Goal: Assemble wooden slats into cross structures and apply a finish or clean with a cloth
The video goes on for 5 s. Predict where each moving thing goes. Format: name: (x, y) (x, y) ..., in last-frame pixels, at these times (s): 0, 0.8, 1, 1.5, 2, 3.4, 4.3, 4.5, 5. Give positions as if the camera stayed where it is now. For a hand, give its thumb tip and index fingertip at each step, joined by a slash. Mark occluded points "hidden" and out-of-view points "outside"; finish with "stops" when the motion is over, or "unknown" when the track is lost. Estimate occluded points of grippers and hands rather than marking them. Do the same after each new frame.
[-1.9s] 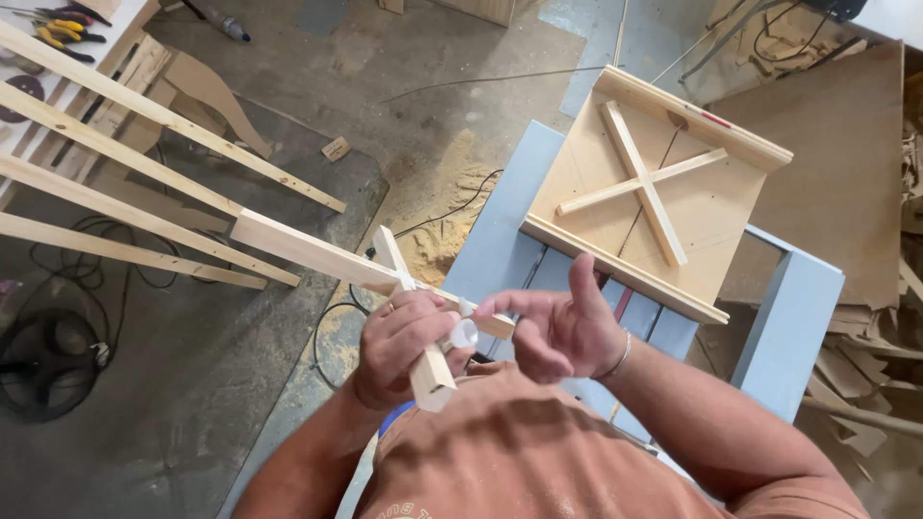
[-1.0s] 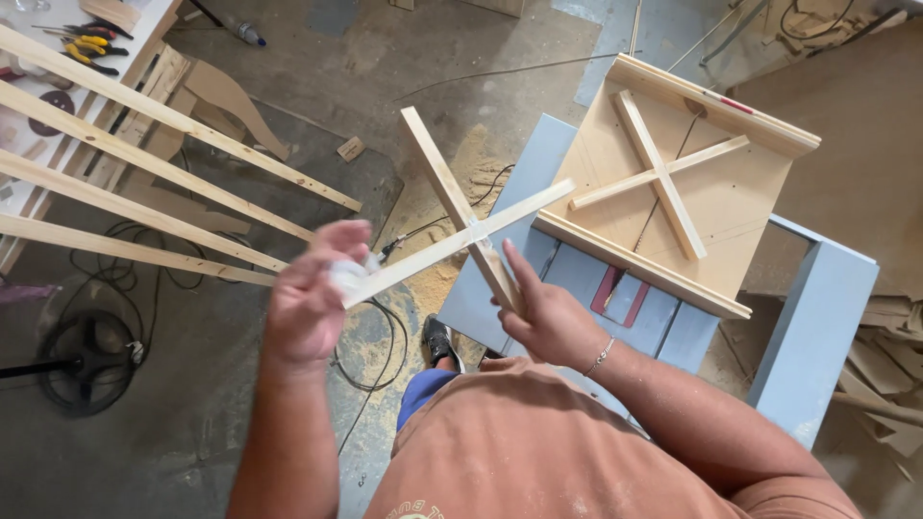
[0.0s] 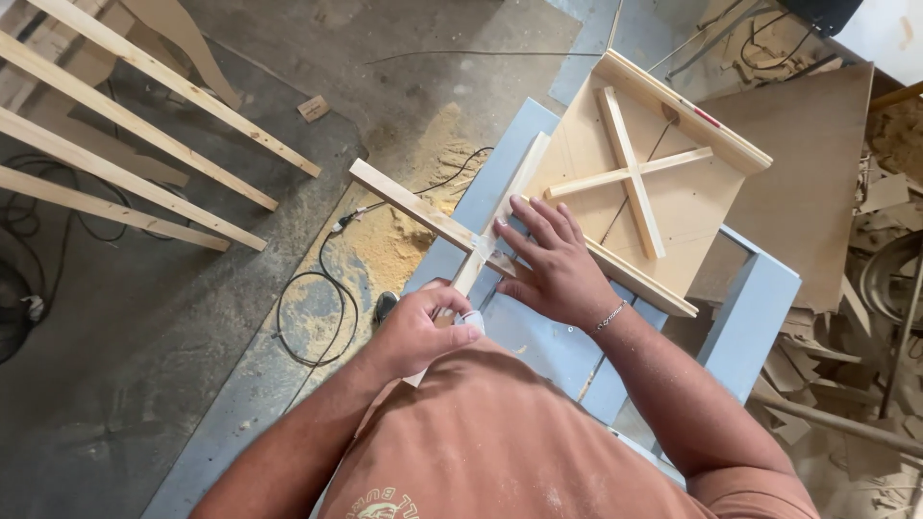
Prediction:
wooden slat cross: (483, 247) (483, 245) (470, 241) (463, 262) (446, 222) (478, 240) (461, 218) (461, 220) (469, 231)
small white plastic glue cap: (472, 321) (472, 318) (459, 305) (454, 314) (461, 285) (479, 310) (476, 289) (472, 289) (475, 302)
left hand: (478, 333)/(471, 318) (480, 327)/(472, 316) (465, 311)/(459, 302) (456, 317)/(453, 311) (465, 295)/(456, 284) (488, 320)/(481, 307) (483, 304)/(473, 290) (478, 303)/(467, 289) (482, 316)/(472, 301)
right hand: (493, 293)/(497, 222) (518, 282)/(504, 249) (527, 277)/(534, 216) (530, 278)/(520, 249) (478, 322)/(473, 266) (485, 295)/(470, 244) (542, 313)/(480, 287) (533, 306)/(484, 262) (479, 299)/(467, 241)

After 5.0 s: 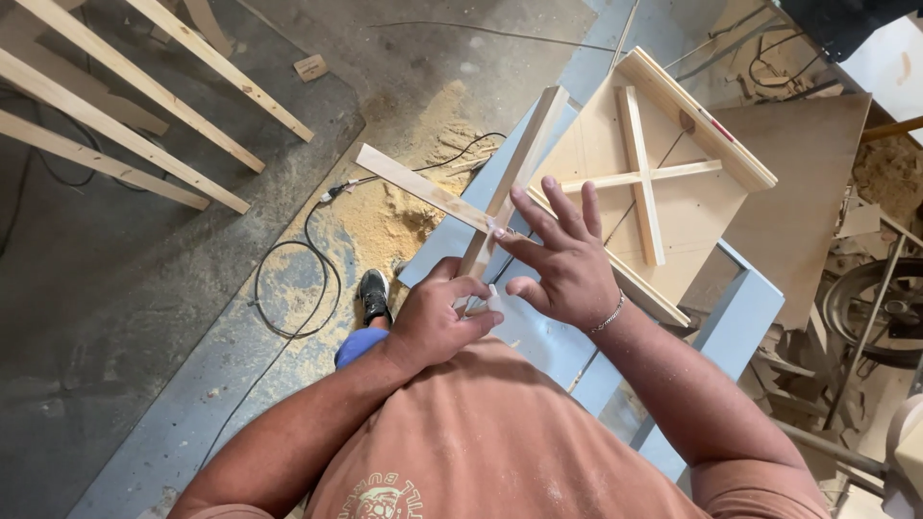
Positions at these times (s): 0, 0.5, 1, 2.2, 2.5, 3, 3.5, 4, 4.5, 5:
wooden slat cross: (492, 225) (498, 222) (474, 204) (491, 263) (496, 261) (509, 268) (533, 273) (532, 287) (510, 250) (494, 191)
small white plastic glue cap: (490, 300) (491, 296) (481, 284) (492, 351) (494, 351) (503, 353) (480, 338) (477, 349) (465, 324) (483, 288)
left hand: (496, 315)/(486, 298) (498, 314)/(488, 295) (489, 300)/(478, 281) (488, 369)/(490, 337) (491, 369)/(494, 338) (501, 373)/(502, 341) (481, 351)/(481, 328) (474, 365)/(479, 338) (465, 343)/(467, 315) (487, 308)/(478, 281)
right hand: (502, 300)/(490, 236) (509, 287)/(509, 235) (538, 327)/(495, 282) (573, 316)/(531, 256) (543, 310)/(536, 260) (560, 299)/(549, 271) (569, 283)/(558, 269) (548, 287)/(547, 277) (583, 321)/(563, 318) (515, 331)/(513, 289)

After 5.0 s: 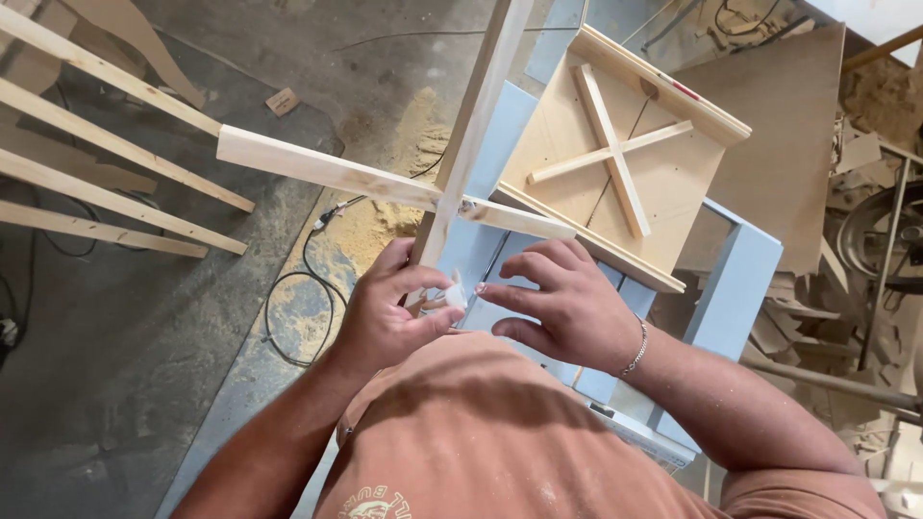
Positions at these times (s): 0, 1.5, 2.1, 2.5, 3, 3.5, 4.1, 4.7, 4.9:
wooden slat cross: (447, 200) (454, 206) (438, 223) (436, 214) (454, 217) (458, 219) (449, 211) (443, 224) (443, 222)
left hand: (461, 314)/(448, 290) (469, 312)/(457, 292) (453, 317)/(442, 303) (453, 317)/(443, 300) (453, 314)/(437, 298) (443, 293)/(436, 296) (443, 300)/(425, 287) (456, 308)/(441, 293) (450, 321)/(443, 300)
right hand: (488, 333)/(481, 293) (480, 259)/(458, 222) (515, 294)/(491, 264) (480, 321)/(473, 310) (507, 302)/(490, 285) (467, 281)/(457, 247) (465, 280)/(447, 230) (456, 283)/(435, 251) (476, 270)/(487, 208)

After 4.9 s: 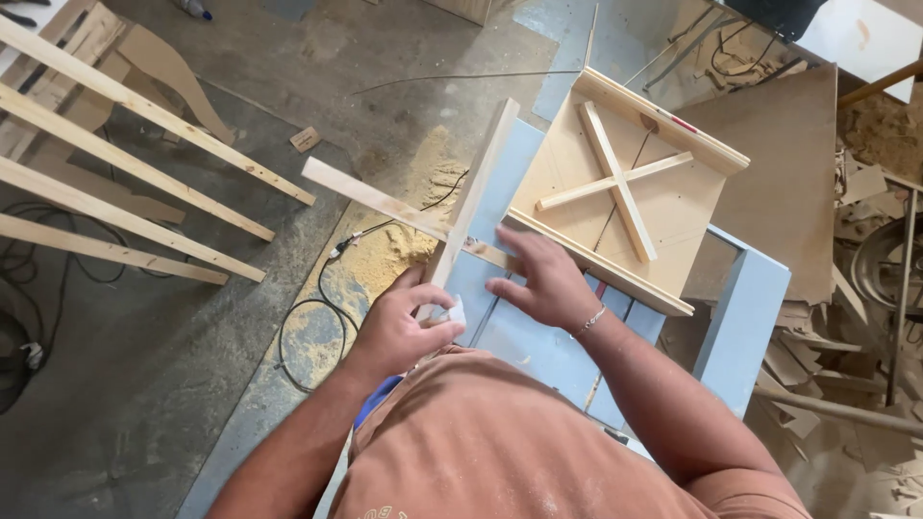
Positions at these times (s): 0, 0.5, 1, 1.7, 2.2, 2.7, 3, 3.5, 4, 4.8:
wooden slat cross: (454, 238) (544, 227) (666, 243) (699, 240) (556, 243) (499, 242) (472, 260) (447, 251) (445, 244) (433, 195)
small white plastic glue cap: (451, 311) (427, 275) (501, 299) stops
left hand: (460, 331)/(455, 311) (426, 287)/(425, 266) (505, 307)/(494, 297) (489, 293)/(477, 292) (500, 309)/(477, 283) (505, 301)/(470, 244) (473, 290)/(427, 251) (449, 282)/(407, 248) (440, 274)/(408, 237) (391, 155)/(386, 165)
right hand: (486, 283)/(496, 226) (565, 256)/(572, 236) (652, 284)/(661, 287) (701, 293)/(638, 279) (568, 308)/(549, 296) (539, 276)/(542, 248) (522, 274)/(523, 254) (449, 224)/(474, 266) (448, 217)/(465, 262) (466, 230)/(477, 196)

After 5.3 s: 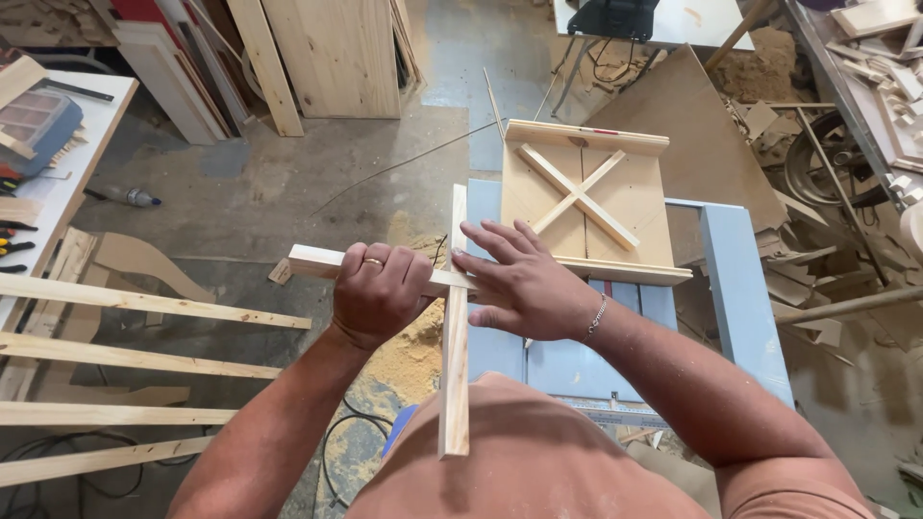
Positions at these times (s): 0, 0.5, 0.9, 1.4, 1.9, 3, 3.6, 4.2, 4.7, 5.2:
wooden slat cross: (459, 280) (458, 300) (450, 305) (458, 309) (478, 309) (478, 306) (470, 315) (476, 320) (462, 297) (385, 319)
left hand: (431, 265)/(414, 269) (442, 283)/(418, 289) (456, 321)/(412, 318) (452, 308)/(449, 341) (459, 299)/(470, 346) (456, 294)/(473, 338) (478, 338)/(466, 344) (493, 353)/(482, 337) (461, 333)/(453, 318) (405, 347)/(403, 344)
right hand: (466, 322)/(452, 256) (482, 340)/(456, 288) (616, 218)/(554, 237) (504, 351)/(511, 317) (473, 346)/(481, 290) (480, 367)/(478, 321) (566, 317)/(528, 311) (539, 293)/(498, 320) (598, 297)/(581, 290) (573, 340)/(570, 318)

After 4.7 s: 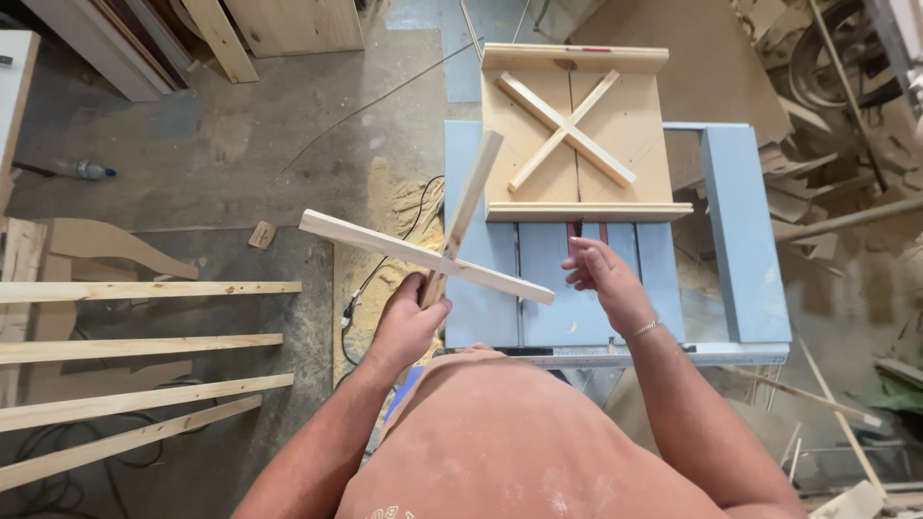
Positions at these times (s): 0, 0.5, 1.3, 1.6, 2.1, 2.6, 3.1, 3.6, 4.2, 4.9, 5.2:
wooden slat cross: (444, 264) (365, 295) outside outside outside outside outside outside (459, 300) (530, 258) (535, 258)
purple cloth rag: hidden outside outside outside outside outside outside (348, 509) (525, 429) (589, 432) (584, 411)
left hand: (446, 303)/(437, 287) (389, 322)/(388, 318) outside outside outside outside outside outside (465, 328)/(461, 341) (541, 280)/(523, 283) (546, 284)/(528, 281)
right hand: (591, 249)/(572, 241) (566, 292)/(562, 268) (298, 433)/(288, 418) outside outside outside outside (322, 480)/(336, 509) (525, 420)/(517, 390) (608, 415)/(592, 403) (607, 405)/(589, 394)

